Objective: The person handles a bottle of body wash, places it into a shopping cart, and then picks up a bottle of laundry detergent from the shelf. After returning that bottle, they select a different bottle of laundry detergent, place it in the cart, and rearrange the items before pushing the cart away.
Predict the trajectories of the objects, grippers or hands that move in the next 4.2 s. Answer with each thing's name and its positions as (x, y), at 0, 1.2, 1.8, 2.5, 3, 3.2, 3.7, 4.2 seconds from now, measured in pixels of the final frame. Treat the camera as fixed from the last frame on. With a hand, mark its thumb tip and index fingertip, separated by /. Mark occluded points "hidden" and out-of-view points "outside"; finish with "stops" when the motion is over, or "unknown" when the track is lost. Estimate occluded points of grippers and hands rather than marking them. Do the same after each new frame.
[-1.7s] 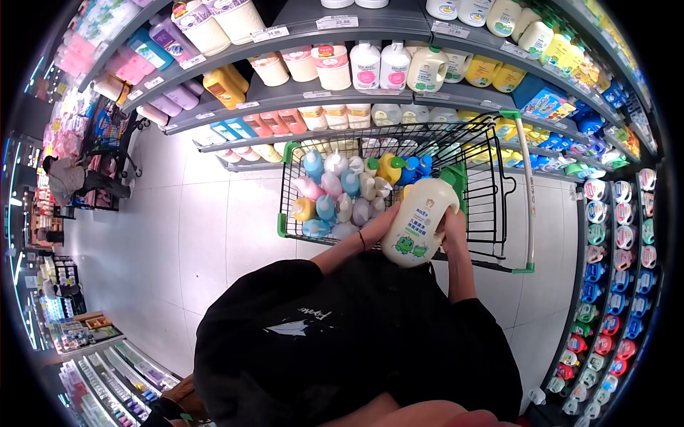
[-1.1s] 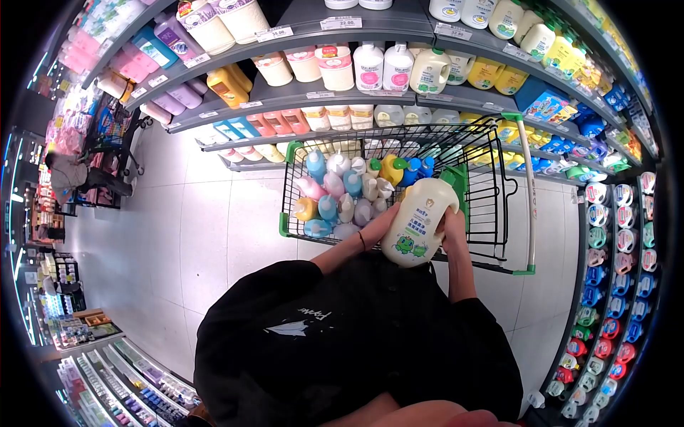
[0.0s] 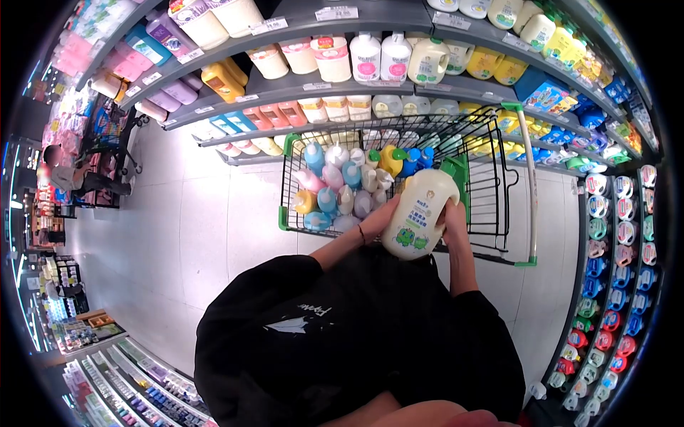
cream detergent jug with green cap: (419, 213) (416, 260) (434, 355) (478, 359) (517, 335) (528, 329) (546, 331) (560, 315)
left hand: (400, 196)/(414, 203) (407, 230)/(421, 244) (440, 331)/(445, 333) (489, 333)/(479, 346) (526, 312)/(514, 321) (535, 305)/(524, 314) (547, 309)/(538, 315) (560, 294)/(551, 305)
right hand: (444, 196)/(439, 203) (448, 264)/(440, 272) (454, 380)/(443, 389) (486, 377)/(477, 387) (527, 353)/(518, 364) (538, 345)/(530, 356) (558, 342)/(552, 351) (572, 321)/(567, 330)

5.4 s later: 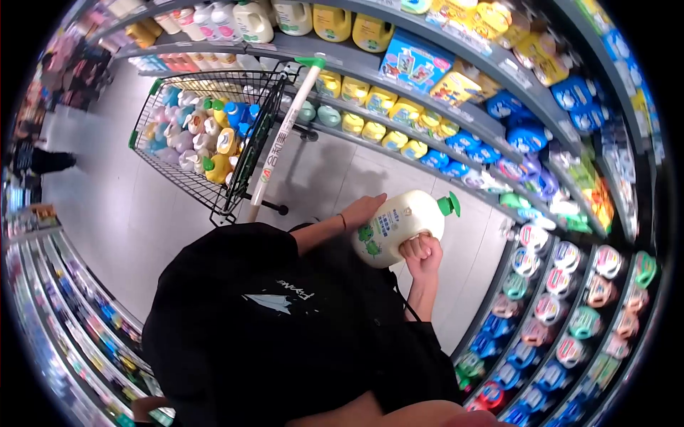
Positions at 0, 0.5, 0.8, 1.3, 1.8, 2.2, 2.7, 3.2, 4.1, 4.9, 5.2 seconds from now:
cream detergent jug with green cap: (401, 226) (429, 199) (388, 162) (366, 93) (321, 34) (285, 34) (280, 29) (274, 31) (277, 28) (285, 25) (289, 24)
left hand: (384, 197)/(379, 213) (410, 174)/(403, 192) (360, 153)/(362, 166) (321, 90)/(327, 101) (264, 44)/(271, 37) (283, 45)/(261, 44) (288, 39)/(268, 37) (286, 44)/(271, 38) (285, 52)/(280, 50) (235, 7)/(210, 17) (237, 5)/(216, 28)
right hand: (424, 235)/(429, 253) (451, 206)/(452, 222) (410, 153)/(416, 165) (384, 121)/(380, 113) (354, 43)/(355, 33) (303, 39)/(302, 33) (298, 35)/(296, 27) (292, 34)/(294, 32) (291, 26)/(296, 25) stops

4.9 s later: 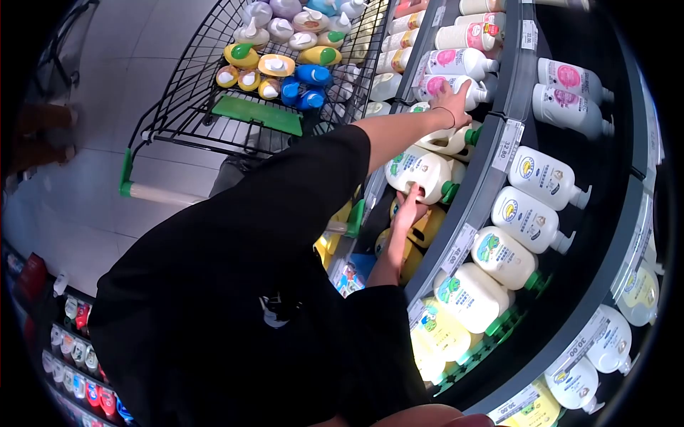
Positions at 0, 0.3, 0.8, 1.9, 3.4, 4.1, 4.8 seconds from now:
shopping cart with green trim: (273, 75) (273, 75) (273, 75) (273, 75) (273, 75) (288, 56) (272, 71)
left hand: (471, 122)/(468, 81) (472, 113)/(448, 73) (472, 113)/(450, 74) (446, 158)/(439, 120) (205, 171)/(205, 155) (212, 181)/(218, 163) (132, 164)/(132, 162)
right hand: (417, 184)/(419, 185) (416, 185)/(418, 186) (415, 185)/(417, 186) (416, 187)/(417, 183) (384, 204)/(400, 196) (274, 190)/(279, 183) (211, 226)/(215, 225)

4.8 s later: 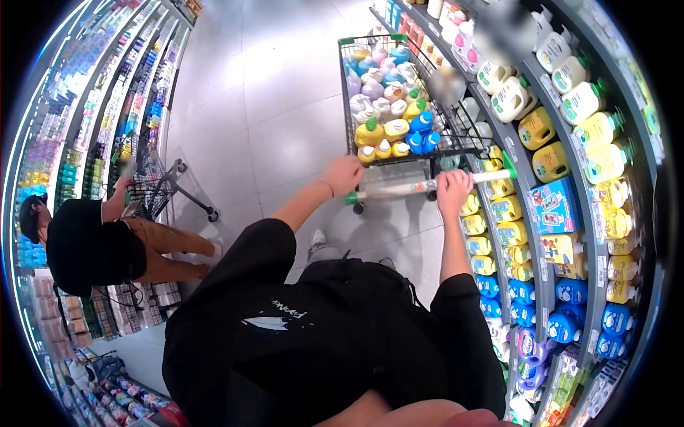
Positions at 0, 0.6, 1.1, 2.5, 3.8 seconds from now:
shopping cart with green trim: (398, 115) (393, 125) (396, 128) (395, 147) (395, 145)
left hand: (360, 174)/(357, 176) (354, 200)/(355, 197) (352, 210)/(358, 198) (355, 94)/(355, 99) (346, 103)/(347, 104)
right hand: (441, 175)/(443, 177) (443, 198)/(465, 202) (416, 214)/(442, 228) (428, 213)/(452, 227) (434, 218)/(460, 227)

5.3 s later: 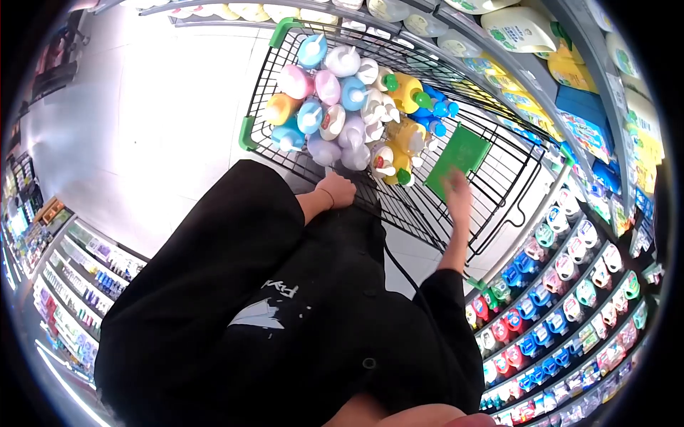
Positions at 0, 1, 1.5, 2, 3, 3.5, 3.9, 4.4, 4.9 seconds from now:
shopping cart with green trim: (393, 133) (393, 125) (391, 121) (388, 121) (416, 128) stops
yellow cartoon pump bottle: (408, 136) (402, 139) (406, 140) (411, 146) (402, 308) (414, 333) (412, 338) (431, 337) (471, 343)
left hand: (349, 195)/(343, 195) (350, 197)/(342, 196) (351, 200)/(343, 196) (351, 201)/(343, 199) (385, 310)/(420, 321) (413, 342)/(419, 330) (419, 351)/(424, 339) (437, 353)/(441, 342) (467, 347)/(473, 334)
right hand: (443, 179)/(452, 166) (400, 133)/(411, 129) (403, 131)/(414, 128) (404, 132)/(413, 129) (425, 324)/(408, 308) (411, 335)/(408, 327) (407, 339)/(406, 324) (416, 336)/(417, 324) unknown

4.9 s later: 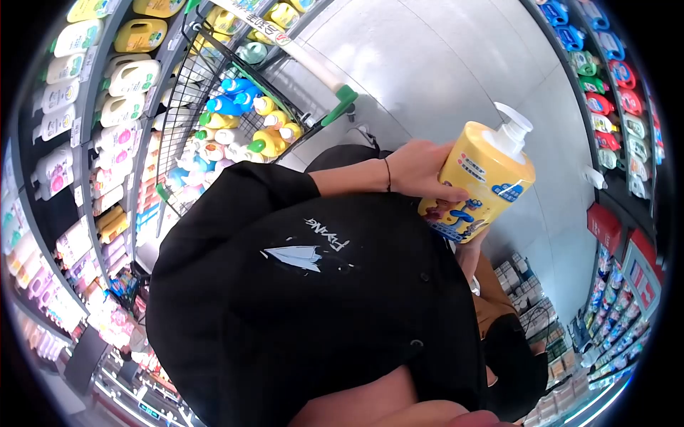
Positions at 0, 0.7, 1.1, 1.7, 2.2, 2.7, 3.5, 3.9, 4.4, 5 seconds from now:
yellow cartoon pump bottle: (476, 181) (557, 126) (558, 114) (532, 50) outside outside hidden hidden hidden hidden
left hand: (461, 199)/(459, 164) (556, 151)/(536, 120) (562, 140)/(535, 108) (540, 46)/(527, 31) outside unknown

